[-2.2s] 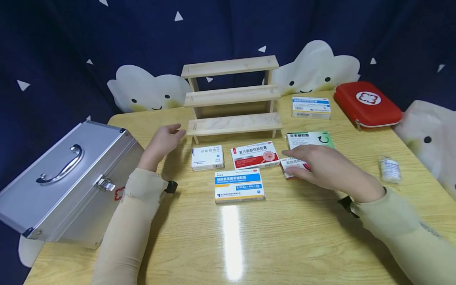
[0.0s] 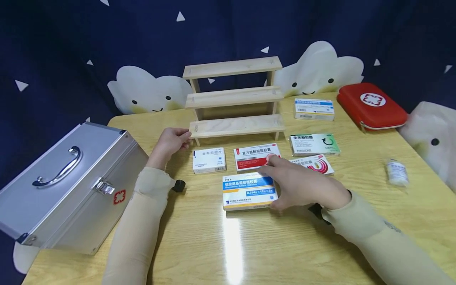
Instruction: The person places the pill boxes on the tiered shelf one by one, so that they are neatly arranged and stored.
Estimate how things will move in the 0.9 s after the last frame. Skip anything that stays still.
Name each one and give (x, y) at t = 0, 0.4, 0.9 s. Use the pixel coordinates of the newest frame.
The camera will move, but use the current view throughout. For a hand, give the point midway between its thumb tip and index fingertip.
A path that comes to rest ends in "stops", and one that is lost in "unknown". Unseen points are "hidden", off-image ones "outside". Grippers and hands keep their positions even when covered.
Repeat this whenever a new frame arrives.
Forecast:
blue, white and orange pill box: (250, 192) (248, 146) (233, 93)
right hand: (264, 189) (266, 148) (249, 92)

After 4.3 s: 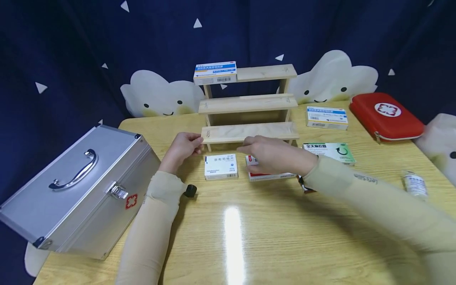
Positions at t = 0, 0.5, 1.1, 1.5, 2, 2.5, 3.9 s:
small white pill box: (221, 166) (221, 166) (220, 166) (220, 166) (223, 166) (240, 157) (279, 68)
right hand: (244, 160) (235, 164) (232, 169) (232, 170) (235, 165) (250, 155) (290, 66)

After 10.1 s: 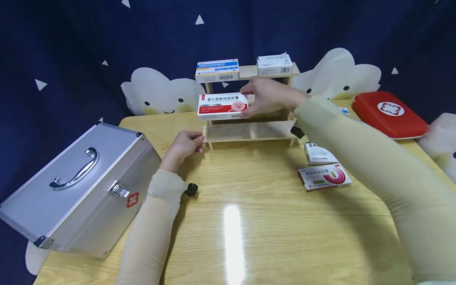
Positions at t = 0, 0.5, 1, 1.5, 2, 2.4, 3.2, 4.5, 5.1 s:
white pill box with pink arcs: (325, 177) (325, 177) (325, 177) (325, 177) (325, 177) (325, 177) (325, 177) (328, 183) (326, 188)
right hand: (243, 106) (239, 102) (238, 100) (242, 99) (265, 97) (307, 118) (341, 178) (341, 188) (338, 193)

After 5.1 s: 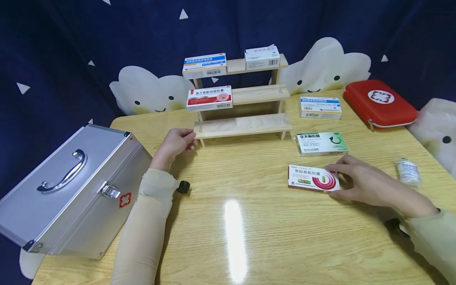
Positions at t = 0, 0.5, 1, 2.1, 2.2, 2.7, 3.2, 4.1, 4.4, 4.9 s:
white pill box with pink arcs: (314, 178) (309, 179) (304, 173) (290, 150) (289, 149) (284, 137) (279, 120) (269, 98) (266, 93) (265, 92)
right hand: (329, 183) (324, 184) (319, 176) (308, 152) (307, 150) (300, 140) (295, 123) (283, 99) (281, 96) (278, 92)

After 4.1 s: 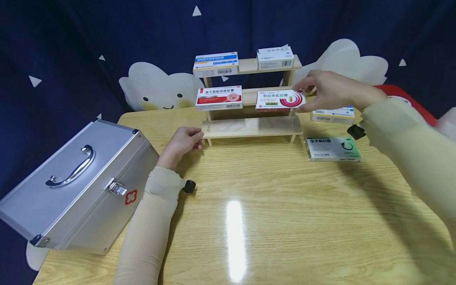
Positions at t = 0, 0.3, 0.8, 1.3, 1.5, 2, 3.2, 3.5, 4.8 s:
white pill box with pink arcs: (281, 101) (278, 95) stops
right hand: (296, 101) (293, 98) (290, 94) (289, 91) (289, 91) (290, 90) (314, 94) (332, 107) (349, 149)

